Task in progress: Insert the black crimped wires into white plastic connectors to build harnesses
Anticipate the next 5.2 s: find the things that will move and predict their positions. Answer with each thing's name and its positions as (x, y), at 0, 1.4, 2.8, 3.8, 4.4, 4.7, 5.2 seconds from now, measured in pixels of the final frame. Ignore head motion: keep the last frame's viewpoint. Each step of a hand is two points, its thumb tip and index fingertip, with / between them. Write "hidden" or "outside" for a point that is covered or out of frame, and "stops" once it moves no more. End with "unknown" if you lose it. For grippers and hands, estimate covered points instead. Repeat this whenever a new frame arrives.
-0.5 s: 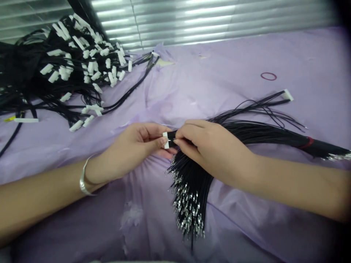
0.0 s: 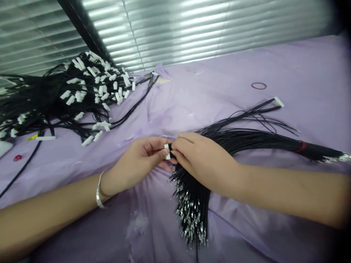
black wire harness with white connectors: (226, 121) (220, 125) (216, 127) (214, 127) (215, 128) (214, 126) (215, 129)
right hand: (176, 153)/(176, 158) (189, 151)/(193, 161) (188, 155)/(191, 160) (181, 154)/(183, 158) (179, 154)/(177, 153) (181, 155)/(177, 154) (176, 155)/(176, 156)

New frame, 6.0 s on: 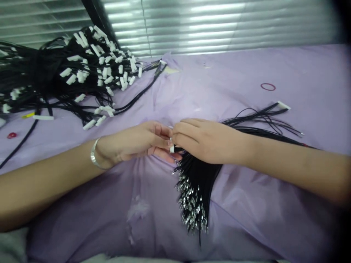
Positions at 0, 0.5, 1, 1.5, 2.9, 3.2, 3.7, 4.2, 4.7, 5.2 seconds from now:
black wire harness with white connectors: (231, 121) (234, 119) (222, 120) (243, 111) (225, 117) (204, 115) (214, 113) (312, 56) (253, 100) hidden
single black crimped wire: hidden hidden (182, 149) (186, 135) (177, 141) hidden hidden hidden hidden hidden
left hand: (179, 150)/(181, 147) (171, 140)/(178, 136) (173, 138)/(178, 132) (176, 136)/(178, 134) (178, 139)/(179, 136) (180, 125)/(181, 124) (214, 159)/(212, 133) (214, 169)/(216, 139) (210, 165)/(224, 143) (206, 164)/(222, 145)
right hand: (178, 146)/(177, 145) (191, 151)/(190, 153) (192, 145)/(190, 149) (195, 137)/(198, 144) (180, 141)/(186, 149) (210, 115)/(202, 113) (241, 116)/(238, 110) (344, 54)/(327, 63) (280, 104)/(276, 105) unknown

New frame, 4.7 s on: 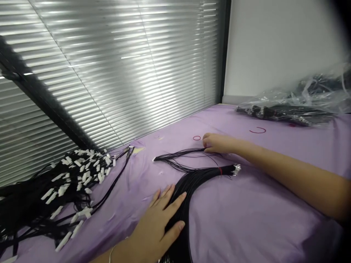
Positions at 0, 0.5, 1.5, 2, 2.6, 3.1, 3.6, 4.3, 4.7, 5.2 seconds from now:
black wire harness with white connectors: (192, 151) hidden hidden (217, 137) stops
black wire harness with white connectors: (114, 183) (114, 183) (114, 183) (113, 171) (72, 212) (163, 166) (161, 154) (158, 132) (157, 145) (157, 166)
left hand: (182, 223)/(185, 195) (180, 223)/(186, 197) (186, 229)/(186, 195) (117, 173)/(116, 169) (69, 180)/(81, 184) (128, 179)/(126, 186) (127, 173)/(135, 157) (139, 177)/(144, 176) (141, 188)/(151, 182) (134, 188)/(137, 184)

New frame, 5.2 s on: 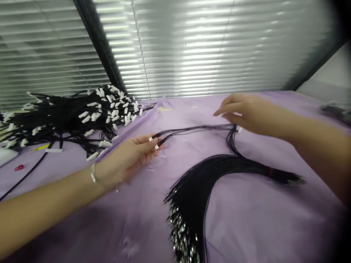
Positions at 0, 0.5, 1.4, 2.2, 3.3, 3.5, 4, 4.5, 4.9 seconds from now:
black wire harness with white connectors: (197, 128) (190, 143) (194, 149) (204, 143) (206, 143) (205, 143) (209, 143) (208, 144) (205, 144)
single black crimped wire: hidden hidden (172, 175) (173, 158) (173, 157) (173, 158) (172, 160) (169, 164) (169, 164)
left hand: (160, 141)/(164, 138) (164, 153)/(168, 149) (168, 161)/(171, 161) (166, 158)/(168, 157) (167, 160)/(170, 159) (167, 160)/(171, 159) (169, 162)/(173, 161) (169, 163)/(171, 162) (172, 165)/(173, 164)
right hand: (224, 120)/(217, 121) (182, 185)/(185, 191) (182, 172)/(176, 174) (178, 159)/(182, 165) (179, 159)/(183, 164) (180, 160)/(184, 165) (177, 162)/(181, 168) (174, 164)/(176, 172) (172, 164)/(176, 172)

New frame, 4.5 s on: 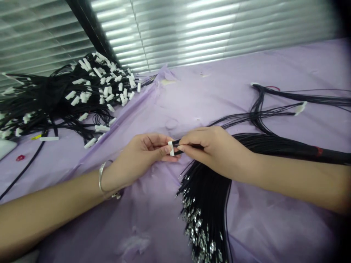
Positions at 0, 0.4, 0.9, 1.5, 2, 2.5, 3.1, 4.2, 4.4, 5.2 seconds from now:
black wire harness with white connectors: (237, 118) (235, 118) (234, 117) (232, 120) (231, 123) (232, 124) (236, 123) (235, 122) (234, 122) (234, 125)
single black crimped wire: hidden hidden hidden hidden hidden (184, 164) (185, 148) (182, 151) stops
left hand: (177, 147)/(179, 145) (181, 149)/(182, 148) (178, 149)/(181, 145) (182, 154)/(181, 151) (172, 140)/(175, 139) (174, 144)/(177, 144) (177, 151)/(182, 148) (178, 152)/(182, 149) stops
right hand: (183, 148)/(186, 157) (180, 148)/(186, 157) (181, 145)/(183, 152) (176, 151)/(180, 154) (202, 158)/(201, 162) (190, 159)/(189, 163) (195, 149)/(200, 158) (191, 153)/(194, 159) (191, 152)/(193, 159) (186, 151)/(187, 158)

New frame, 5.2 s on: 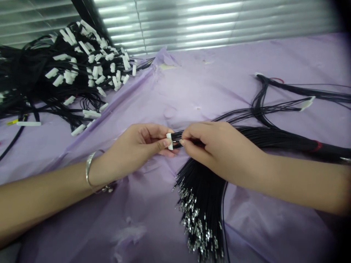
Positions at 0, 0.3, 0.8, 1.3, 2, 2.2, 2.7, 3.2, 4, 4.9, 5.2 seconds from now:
single black crimped wire: hidden hidden hidden hidden (181, 160) (178, 155) (179, 140) (180, 140) (179, 141) (176, 142) (176, 141)
left hand: (178, 143)/(182, 140) (178, 143)/(181, 142) (179, 142)/(184, 141) (179, 142)/(182, 140) (174, 139)/(176, 137) (174, 138)/(177, 135) (174, 139)/(176, 136) (175, 140)/(177, 137) (176, 140)/(178, 138) (175, 138)/(178, 136) (176, 138)/(180, 136)
right hand: (185, 141)/(185, 148) (184, 143)/(184, 148) (184, 143)/(182, 147) (189, 140)/(188, 143) (187, 157)/(185, 160) (187, 151)/(185, 155) (189, 140)/(190, 147) (190, 140)/(193, 149) (190, 142)/(191, 149) (187, 142)/(187, 148) (184, 141)/(184, 146)

